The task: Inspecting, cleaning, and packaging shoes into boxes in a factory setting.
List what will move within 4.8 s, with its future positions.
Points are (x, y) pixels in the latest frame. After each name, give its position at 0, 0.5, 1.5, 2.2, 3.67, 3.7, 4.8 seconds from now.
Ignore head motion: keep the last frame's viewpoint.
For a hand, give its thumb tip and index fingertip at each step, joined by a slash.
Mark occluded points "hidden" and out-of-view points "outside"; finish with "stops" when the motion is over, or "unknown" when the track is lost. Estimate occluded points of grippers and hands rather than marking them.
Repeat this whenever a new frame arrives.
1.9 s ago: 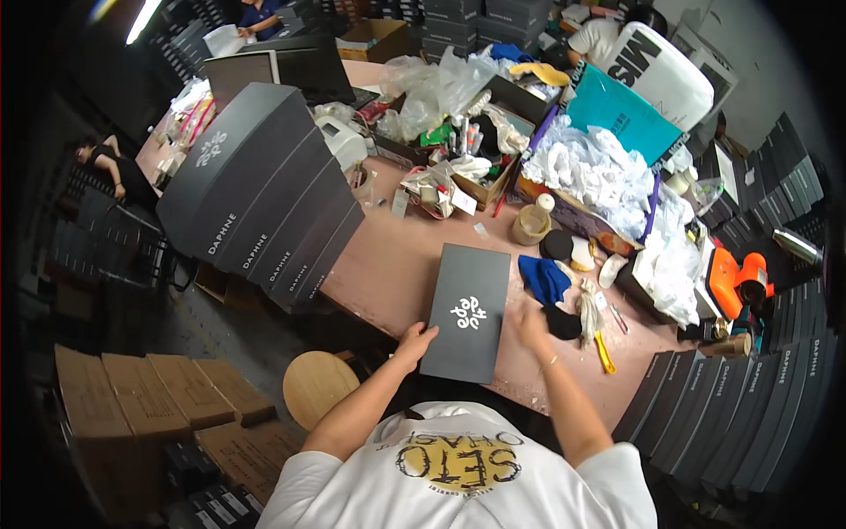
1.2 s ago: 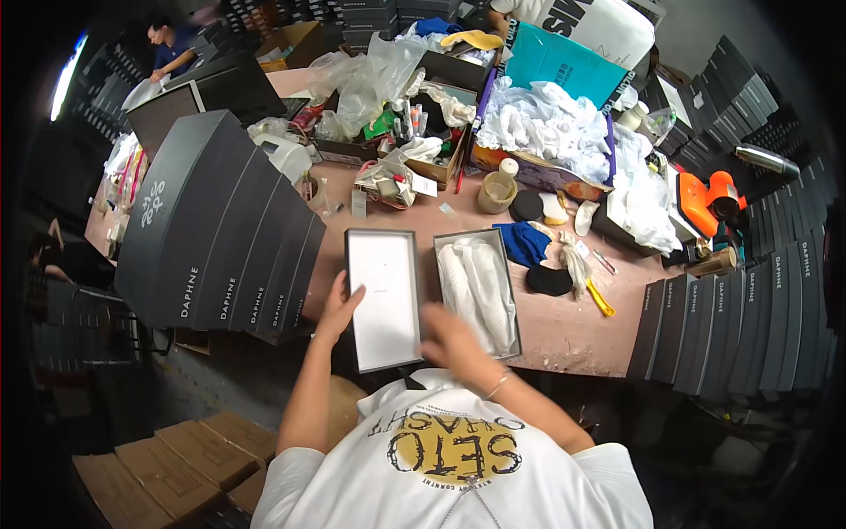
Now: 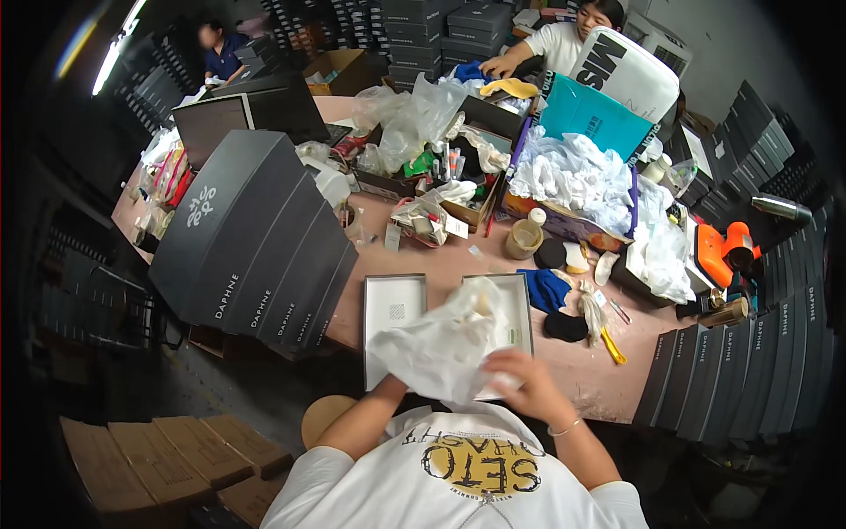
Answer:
cream woven sandal: (463, 337) (467, 338) (477, 341) (456, 350) (458, 371) (448, 370) (460, 347)
translucent white shoe bag: (440, 344) (475, 370) (413, 286) stops
left hand: (442, 333)/(450, 325) (446, 370)/(450, 369) (451, 324)/(484, 343) (430, 338)/(458, 347) (440, 351)/(454, 353) (436, 352)/(450, 353) (465, 366)/(460, 334)
right hand: (495, 380)/(488, 365) (508, 386)/(498, 368) (495, 360)/(504, 343) (430, 331)/(435, 329) (482, 388)/(486, 363) (491, 370)/(494, 348) (475, 357)/(475, 323)

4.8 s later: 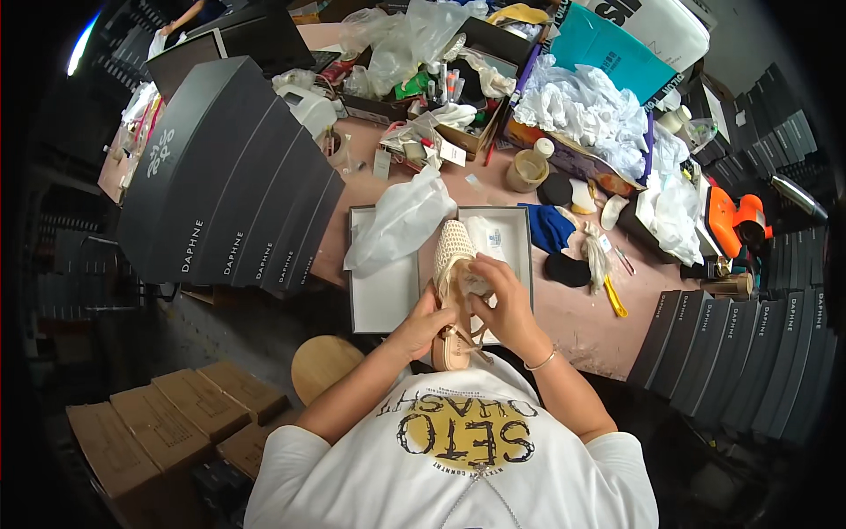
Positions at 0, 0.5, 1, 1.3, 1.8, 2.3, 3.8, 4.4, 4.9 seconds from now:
cream woven sandal: (453, 294) (464, 290) (480, 289) (464, 288) (460, 295) (470, 282) (558, 314) stops
cream woven sandal: hidden hidden hidden hidden hidden hidden (457, 254) (579, 281) (504, 288)
translucent white shoe bag: (494, 245) (494, 245) (494, 245) (494, 245) (494, 245) (494, 245) (488, 265) (512, 234) (521, 254)
left hand: (458, 311)/(454, 273) (463, 316)/(469, 278) (479, 279)/(503, 285) (481, 273)/(525, 288) (479, 277)/(527, 292) (472, 273)/(490, 278) (425, 222)/(459, 222) (506, 275)/(503, 253) (495, 269)/(508, 274)
right hand: (470, 302)/(471, 264) (474, 295)/(474, 264) (537, 285)/(545, 255) (506, 343)/(502, 331) (497, 336)/(494, 325) (504, 335)/(524, 301) (466, 326)/(476, 300) (564, 326)/(592, 310) (496, 351)/(525, 309)

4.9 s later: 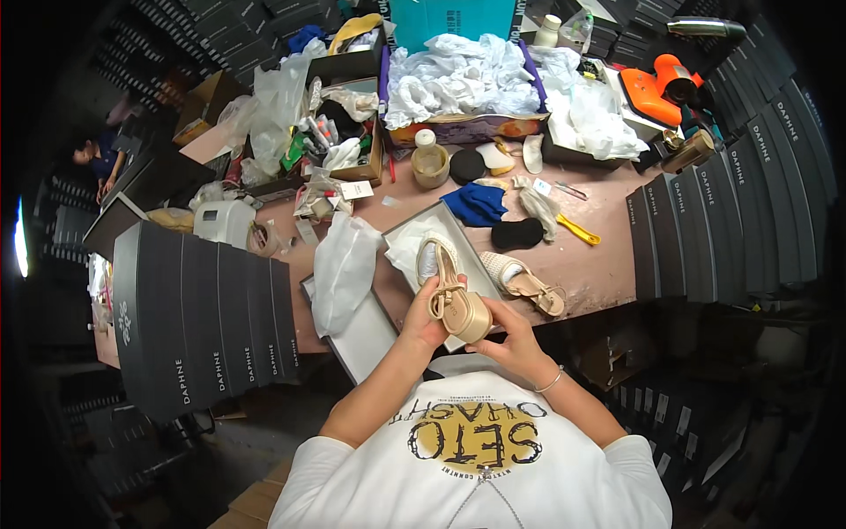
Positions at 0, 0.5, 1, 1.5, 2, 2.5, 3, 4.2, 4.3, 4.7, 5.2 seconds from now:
cream woven sandal: (451, 288) (443, 292) (428, 282) (422, 276) (426, 289) (452, 301) (458, 305) (448, 301) stops
left hand: (438, 274)/(453, 272) (427, 280)/(444, 276) (420, 271)/(430, 264) (423, 287)/(433, 268) (435, 305)/(421, 278) (440, 299)/(419, 277) (447, 332)/(447, 329) (437, 309)/(445, 315) stops
right hand: (469, 349)/(476, 298) (456, 353)/(470, 293) (460, 350)/(471, 294) (458, 348)/(468, 294) (458, 335)/(450, 313) (461, 329)/(458, 321) (461, 323)/(455, 320) (444, 318)/(447, 310) (446, 317)/(451, 310) (448, 315)/(443, 303) (454, 297)/(453, 299)

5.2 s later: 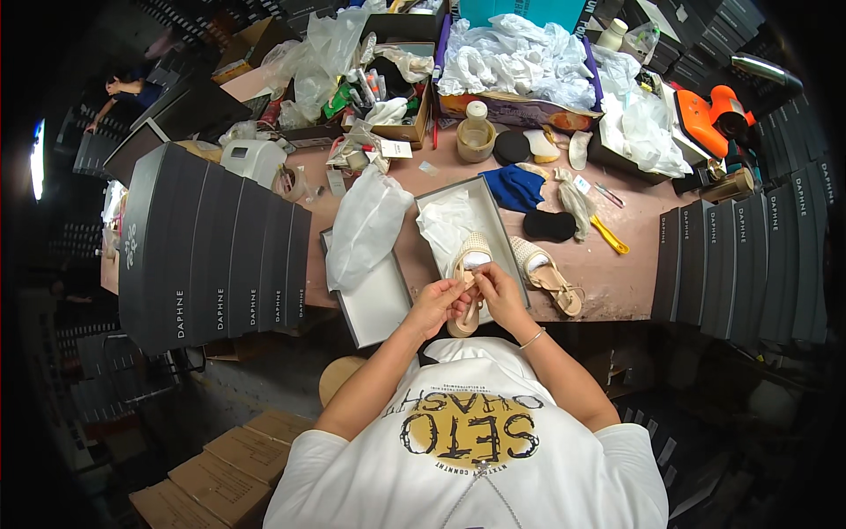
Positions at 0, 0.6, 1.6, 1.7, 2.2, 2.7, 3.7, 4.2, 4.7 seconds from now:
cream woven sandal: (469, 279) (469, 279) (469, 277) (469, 277) (470, 277) (471, 279) (470, 293) (475, 273) (490, 279)
left hand: (461, 282)/(467, 290) (461, 290)/(470, 285) (463, 291)/(468, 283) (464, 292)/(468, 284) (466, 293)/(467, 282) (465, 294)/(468, 287) (463, 285)/(464, 274) (470, 268)/(466, 264) (487, 274)/(487, 269)
right hand: (477, 275)/(475, 277) (480, 277)/(474, 278) (482, 278)/(477, 279) (481, 277)/(476, 279) (479, 281)/(476, 279) (478, 285)/(476, 284) (474, 279)/(472, 283) (473, 267)/(467, 267) (483, 263)/(479, 258)

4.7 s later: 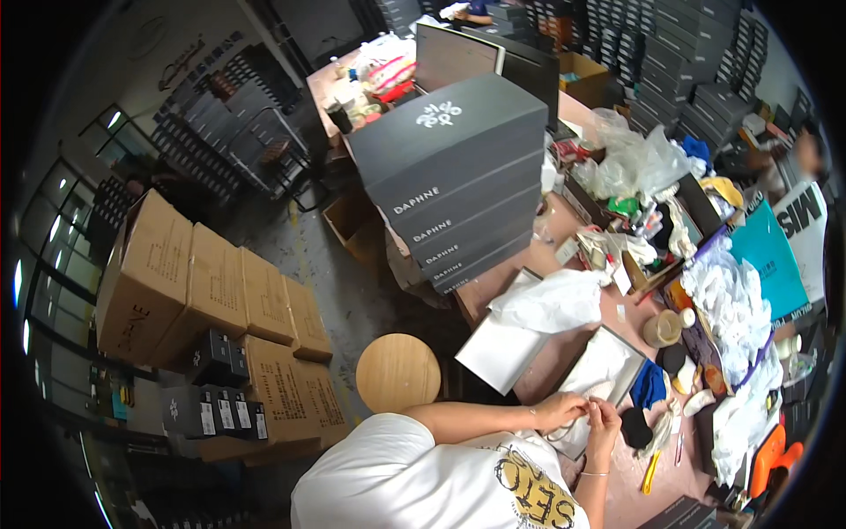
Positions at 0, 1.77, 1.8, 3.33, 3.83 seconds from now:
cream woven sandal: (579, 417) (581, 410) (581, 410) (578, 398) (582, 395)
left hand: (580, 412)/(582, 409) (572, 414)/(577, 409) (572, 414)/(576, 409) (548, 389)/(556, 388) (549, 384)/(555, 383)
right hand: (589, 404)/(589, 397) (582, 411)/(582, 413) (581, 412)/(582, 414) (590, 436)/(591, 429) (542, 408)/(572, 397)

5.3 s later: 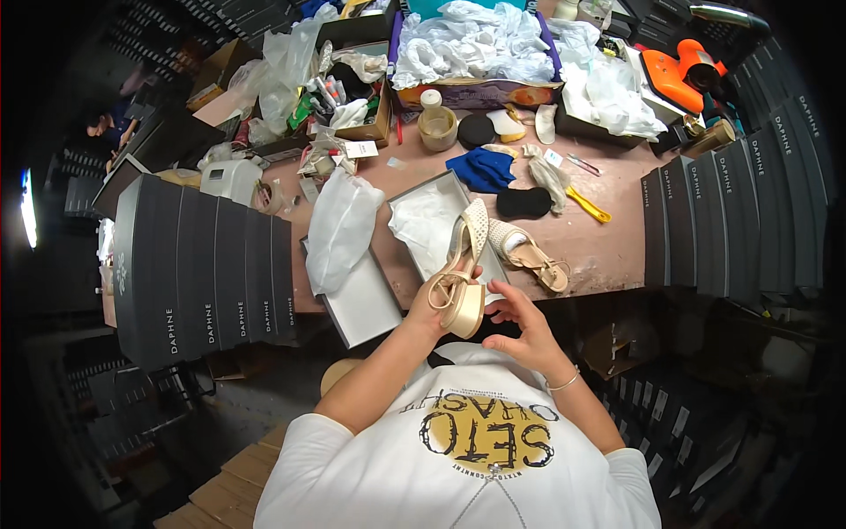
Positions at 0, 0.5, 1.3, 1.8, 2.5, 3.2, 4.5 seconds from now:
cream woven sandal: (464, 268) (461, 261) (489, 290) (432, 321) (549, 358) hidden hidden
translucent white shoe bag: (342, 230) (342, 230) (349, 221) (373, 288) (584, 316) (519, 294) (365, 161)
translucent white shoe bag: (423, 227) (423, 227) (423, 227) (423, 227) (423, 227) (423, 227) (428, 260)
left hand: (454, 255)/(472, 263) (461, 267)/(464, 253) (375, 196)/(368, 209) (389, 334)/(387, 327) (536, 315)/(547, 298) (480, 383)/(486, 345) (338, 187)/(342, 179)
right hand: (482, 347)/(494, 282) (497, 332)/(507, 268) (493, 332)/(492, 298) (418, 294)/(408, 300) (565, 335)/(551, 325) (480, 289)/(491, 258) (450, 279)/(458, 261)

